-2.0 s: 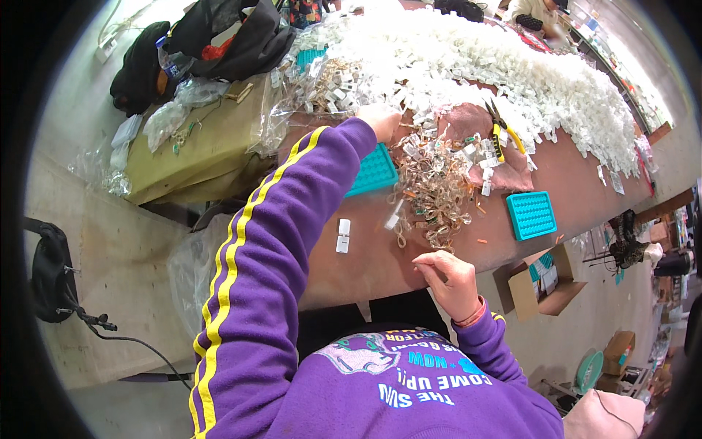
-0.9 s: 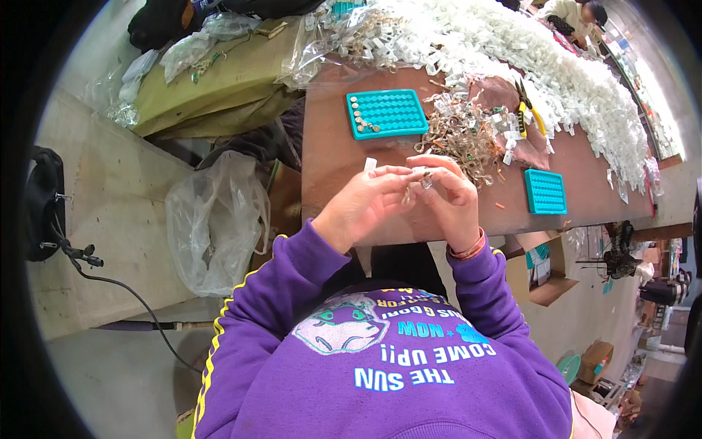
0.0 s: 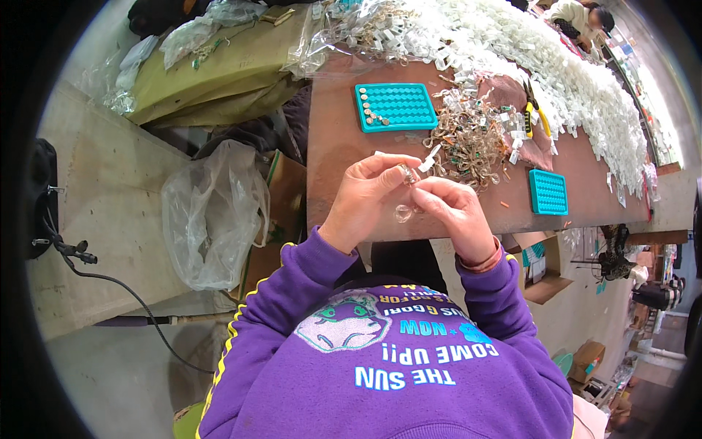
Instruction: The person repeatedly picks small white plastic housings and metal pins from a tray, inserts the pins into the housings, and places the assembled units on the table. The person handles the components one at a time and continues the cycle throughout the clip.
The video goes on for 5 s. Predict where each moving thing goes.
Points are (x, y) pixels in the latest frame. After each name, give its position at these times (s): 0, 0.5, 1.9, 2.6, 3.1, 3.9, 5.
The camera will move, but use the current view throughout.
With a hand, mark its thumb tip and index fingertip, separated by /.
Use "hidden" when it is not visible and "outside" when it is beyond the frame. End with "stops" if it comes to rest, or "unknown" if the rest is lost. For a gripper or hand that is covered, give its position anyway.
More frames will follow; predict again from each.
white hinged plastic housing: (380, 154) (380, 154) (380, 154) (400, 161) (414, 167) (412, 162) (392, 171)
coiled wire with small circuit board: (407, 193) (414, 201) (428, 184) (432, 206) (434, 200) (421, 205) (404, 203)
left hand: (400, 166)/(415, 162) (411, 179)/(428, 176) (415, 185)/(418, 178) (385, 171)/(380, 149) (405, 171)/(404, 152) (400, 184)/(401, 168) (399, 191)/(387, 183)
right hand: (418, 192)/(410, 194) (436, 197)/(426, 177) (441, 195)/(446, 180) (435, 200)/(436, 191) (444, 181)/(437, 173) (421, 183)/(414, 183) (404, 203)/(403, 201)

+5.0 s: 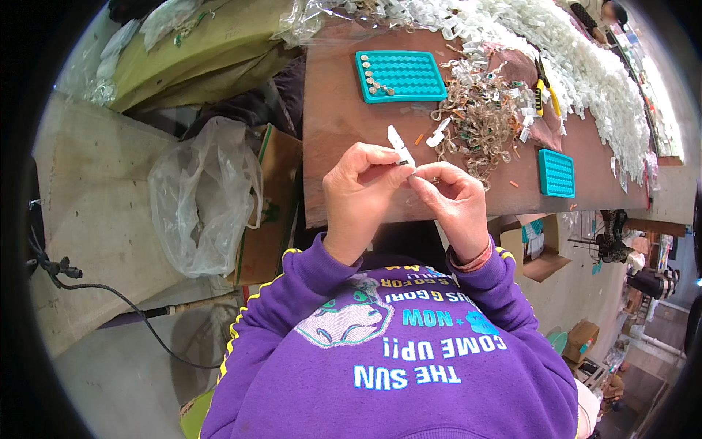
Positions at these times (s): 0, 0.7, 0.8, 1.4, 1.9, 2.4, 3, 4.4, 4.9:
white hinged plastic housing: (400, 147) (398, 153) (398, 152) (380, 126) (371, 109) (369, 106) (379, 104) (372, 107) (387, 114)
coiled wire with small circuit board: (412, 182) (414, 194) (414, 193) (394, 162) (388, 150) (389, 145) (391, 146) (388, 147) (388, 157)
left hand: (407, 169)/(394, 160) (403, 171)/(392, 166) (401, 170)/(389, 164) (372, 131)/(377, 128) (363, 115)/(363, 110) (359, 113)/(364, 107) (374, 119)/(372, 113) (361, 115)/(364, 110) (378, 122)/(378, 118)
right hand: (412, 182)/(410, 179) (415, 182)/(416, 181) (416, 181)/(416, 180) (411, 154)/(410, 141) (400, 91)/(400, 85) (397, 94)/(385, 87) (391, 116)/(389, 108) (384, 92)/(386, 85) (397, 119)/(399, 113)

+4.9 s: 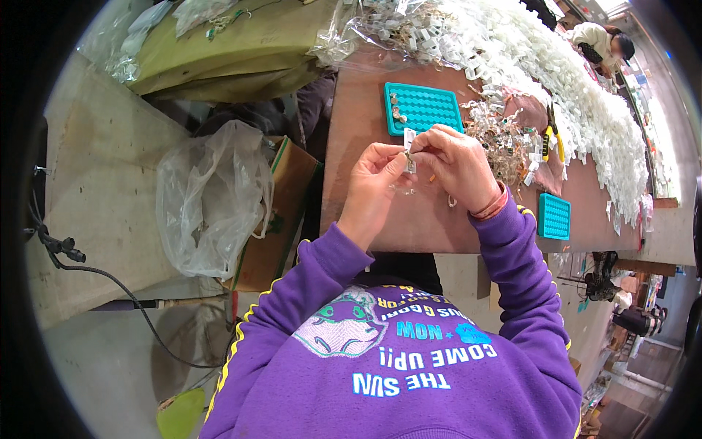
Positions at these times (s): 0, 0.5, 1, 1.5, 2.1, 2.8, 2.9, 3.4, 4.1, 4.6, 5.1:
white hinged plastic housing: (409, 149) (426, 160) (428, 179) (404, 174) (401, 175) (419, 178) (419, 179) (420, 183) (421, 188) stops
coiled wire with small circuit board: (405, 190) (416, 200) (430, 210) (414, 203) (399, 202) (419, 210) (420, 210) (416, 211) (411, 217) stops
left hand: (399, 155)/(400, 152) (409, 162)/(418, 154) (411, 168)/(433, 161) (392, 172)/(400, 162) (393, 179)/(395, 165) (404, 173)/(412, 164) (405, 172)/(415, 165) (406, 174)/(418, 168) (409, 179)/(420, 176) (406, 179)/(416, 177) (411, 183)/(417, 181)
right hand: (419, 155)/(421, 150) (431, 151)/(426, 140) (431, 194)/(433, 170) (434, 194)/(433, 176) (430, 155)/(426, 147) (439, 164)/(433, 160) (440, 167)/(436, 164) (434, 181)/(436, 176) (433, 189)/(436, 184) stops

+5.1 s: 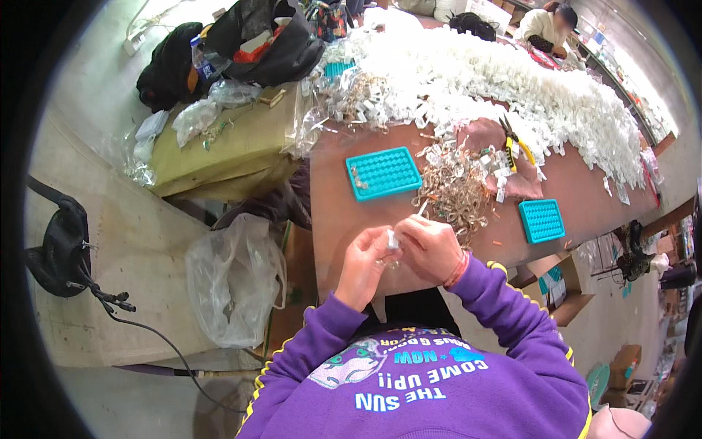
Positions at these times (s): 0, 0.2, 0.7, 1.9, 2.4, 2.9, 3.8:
handful of white plastic housings: hidden hidden hidden (446, 91) (453, 123) (438, 166) (443, 157)
left hand: (383, 236)/(390, 232) (394, 194)/(395, 178) (438, 130)/(439, 116) (456, 110)/(436, 81) (463, 144)/(441, 102) (427, 195)/(425, 177) (382, 215)/(380, 199)
right hand: (400, 240)/(400, 231) (418, 245)/(420, 236) (475, 142)/(475, 135) (435, 81)/(427, 72) (445, 104)/(446, 98) (449, 148)/(448, 139) (433, 221)/(431, 213)

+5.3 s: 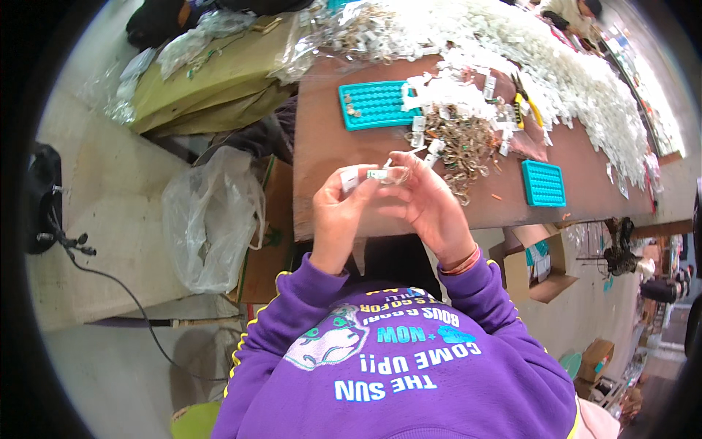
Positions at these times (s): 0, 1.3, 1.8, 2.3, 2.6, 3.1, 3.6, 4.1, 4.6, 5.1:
white hinged plastic housing: (349, 178) (336, 191) (351, 193) (352, 184) (364, 182) (382, 188) (386, 182) (370, 184) (332, 149) (341, 134)
coiled wire with small circuit board: (388, 175) (393, 194) (389, 191) (386, 188) (389, 201) (388, 219) (406, 226) (386, 209) (360, 173) (357, 167)
left hand: (370, 181)/(373, 170) (370, 187)/(371, 174) (381, 193)/(379, 182) (354, 187)/(362, 172) (369, 193)/(368, 179) (380, 208)/(373, 197) (384, 195)/(378, 190) (370, 197)/(362, 191) (328, 153)/(333, 152) (331, 138)/(336, 137)
right hand: (414, 175)/(397, 158) (401, 199)/(396, 193) (401, 201)/(404, 189) (396, 187)/(390, 184) (394, 190)/(387, 190) (390, 212)/(387, 210) (397, 191)/(387, 194) (384, 210)/(385, 207) (376, 157)/(375, 150) (365, 111)/(371, 109)

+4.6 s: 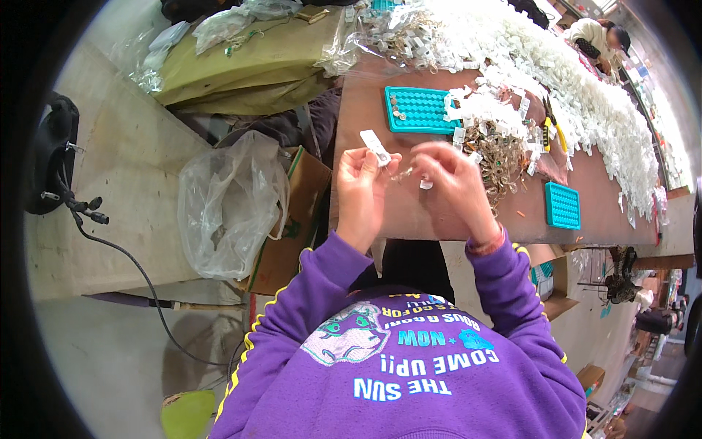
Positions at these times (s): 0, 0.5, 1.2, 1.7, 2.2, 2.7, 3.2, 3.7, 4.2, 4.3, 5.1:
white hinged plastic housing: (375, 147) (384, 134) (385, 133) (392, 133) (399, 136) (391, 133) (389, 133) (393, 134) (391, 134) (393, 136) (421, 165)
coiled wire with small circuit board: (400, 175) (396, 168) (397, 168) (403, 172) (406, 176) (399, 173) (400, 169) (402, 171) (401, 173) (404, 174) (430, 189)
left hand: (371, 151)/(376, 151) (374, 136)/(378, 136) (376, 136)/(380, 136) (384, 140)/(387, 137) (389, 141)/(393, 139) (380, 138)/(388, 137) (376, 136)/(384, 135) (382, 138)/(388, 136) (382, 141)/(388, 138) (384, 140)/(389, 137) (406, 155)/(424, 150)
right hand: (419, 161)/(416, 155) (407, 115)/(412, 113) (398, 97)/(400, 93) (403, 144)/(403, 137) (409, 152)/(406, 142) (407, 156)/(396, 138) (395, 103)/(397, 100) (407, 128)/(407, 124) (408, 154)/(400, 140) (409, 155)/(400, 136) (425, 184)/(423, 158)

